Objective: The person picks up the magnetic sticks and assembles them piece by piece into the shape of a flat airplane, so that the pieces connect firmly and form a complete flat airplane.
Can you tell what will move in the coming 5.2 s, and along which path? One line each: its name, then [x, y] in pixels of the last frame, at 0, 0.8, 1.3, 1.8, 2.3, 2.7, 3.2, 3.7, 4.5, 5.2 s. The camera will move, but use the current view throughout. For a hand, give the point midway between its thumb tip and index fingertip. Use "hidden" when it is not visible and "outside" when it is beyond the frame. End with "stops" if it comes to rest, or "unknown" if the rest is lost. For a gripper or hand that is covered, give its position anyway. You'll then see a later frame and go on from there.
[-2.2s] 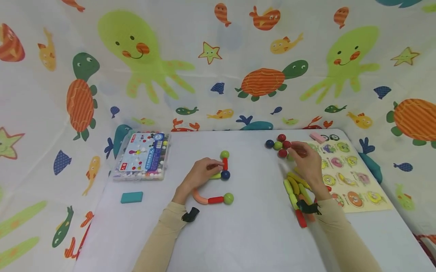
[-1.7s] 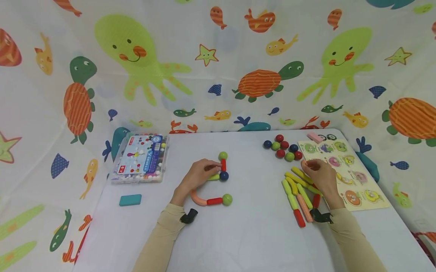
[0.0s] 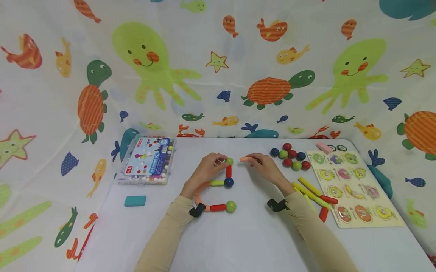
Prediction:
red magnetic ball: [306, 165] [306, 165] [306, 165] [306, 165] [306, 165] [306, 165] [307, 152] [272, 150] [250, 161] [249, 161]
left hand: [224, 163] [226, 165] [225, 166] [224, 163] [224, 163] [225, 161] [231, 153] stops
right hand: [244, 158] [235, 158] [236, 158] [274, 142] [306, 158] [302, 164] [304, 149] [268, 150] [246, 162] [246, 162]

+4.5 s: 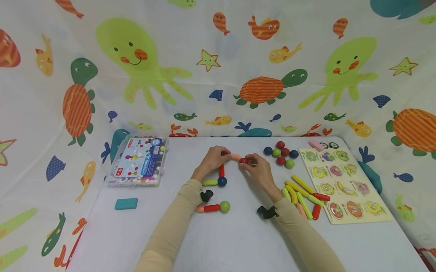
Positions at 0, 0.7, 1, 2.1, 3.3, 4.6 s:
long yellow magnetic stick: [302, 184] [302, 184] [302, 184] [302, 184] [303, 156] [246, 175]
left hand: [228, 155] [226, 155] [223, 153] [207, 173] [213, 178] [217, 181]
right hand: [240, 161] [239, 161] [240, 159] [298, 167] [299, 156] [243, 173]

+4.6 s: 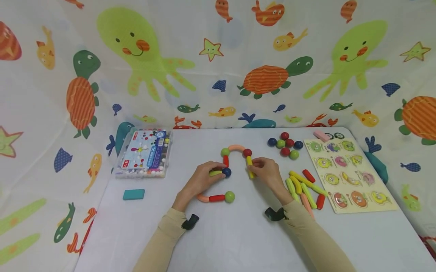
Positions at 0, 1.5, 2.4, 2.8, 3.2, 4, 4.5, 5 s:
green magnetic ball: [294, 154] hidden [294, 153] [296, 155] [296, 147] [271, 160] [255, 178] [252, 178]
left hand: [222, 173] [222, 174] [221, 174] [221, 168] [239, 158] [249, 163] stops
right hand: [247, 165] [268, 144] [290, 152] [292, 151] [294, 143] [267, 159] [250, 177] [248, 177]

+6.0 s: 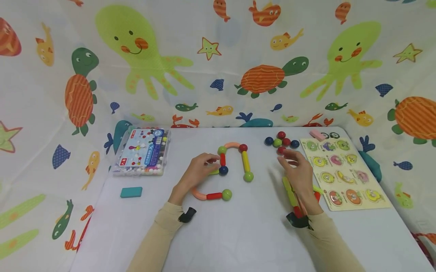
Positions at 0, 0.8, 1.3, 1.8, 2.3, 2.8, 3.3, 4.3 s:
short red magnetic stick: hidden [305, 174] [303, 174] [303, 169] [285, 148] [237, 163] [234, 169] [234, 170]
left hand: [216, 164] [221, 169] [222, 170] [222, 170] [221, 170] [221, 170] [221, 170] [228, 171]
right hand: [278, 154] [306, 170] [301, 171] [299, 171] [281, 149] [232, 166] [228, 172] [247, 175]

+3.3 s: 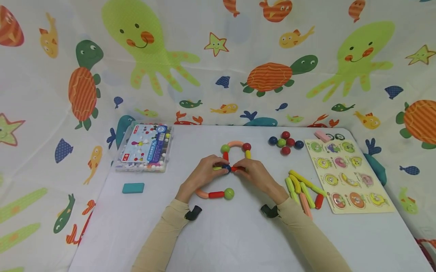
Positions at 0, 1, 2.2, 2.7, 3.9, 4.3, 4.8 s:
curved pink magnetic stick: [236, 143] [236, 143] [234, 141] [234, 141] [223, 127] stops
red magnetic ball: [247, 147] [247, 147] [245, 143] [245, 143] [234, 129] stops
long yellow magnetic stick: [248, 155] [248, 155] [247, 156] [247, 156] [235, 141] stops
green magnetic ball: [251, 177] [251, 176] [249, 171] [250, 170] [237, 153] stops
short red magnetic stick: [238, 168] [238, 169] [239, 170] [238, 170] [226, 152] stops
partly built magnetic stick airplane: [226, 168] [227, 168] [227, 168] [226, 169] [214, 150] stops
left hand: [225, 169] [231, 170] [230, 169] [212, 182] [200, 176] [202, 174] [209, 172]
right hand: [231, 171] [250, 174] [246, 172] [246, 172] [232, 154] [233, 151] [278, 145]

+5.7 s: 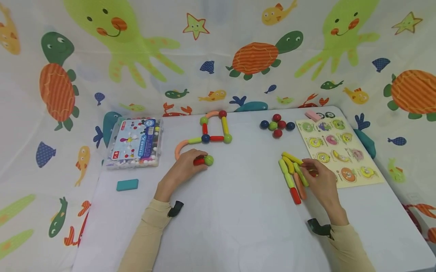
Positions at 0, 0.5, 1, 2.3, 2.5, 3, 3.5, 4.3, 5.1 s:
short light green magnetic stick: [289, 181] [289, 181] hidden [296, 167] [293, 169] [293, 163] [278, 148] [211, 172] [208, 172]
short red magnetic stick: [295, 196] [295, 196] hidden [297, 187] [293, 187] [287, 181] [276, 185] stops
right hand: [300, 166] [289, 173] [283, 177] [290, 166] [287, 169] [288, 164] [270, 149] [207, 171] [204, 172]

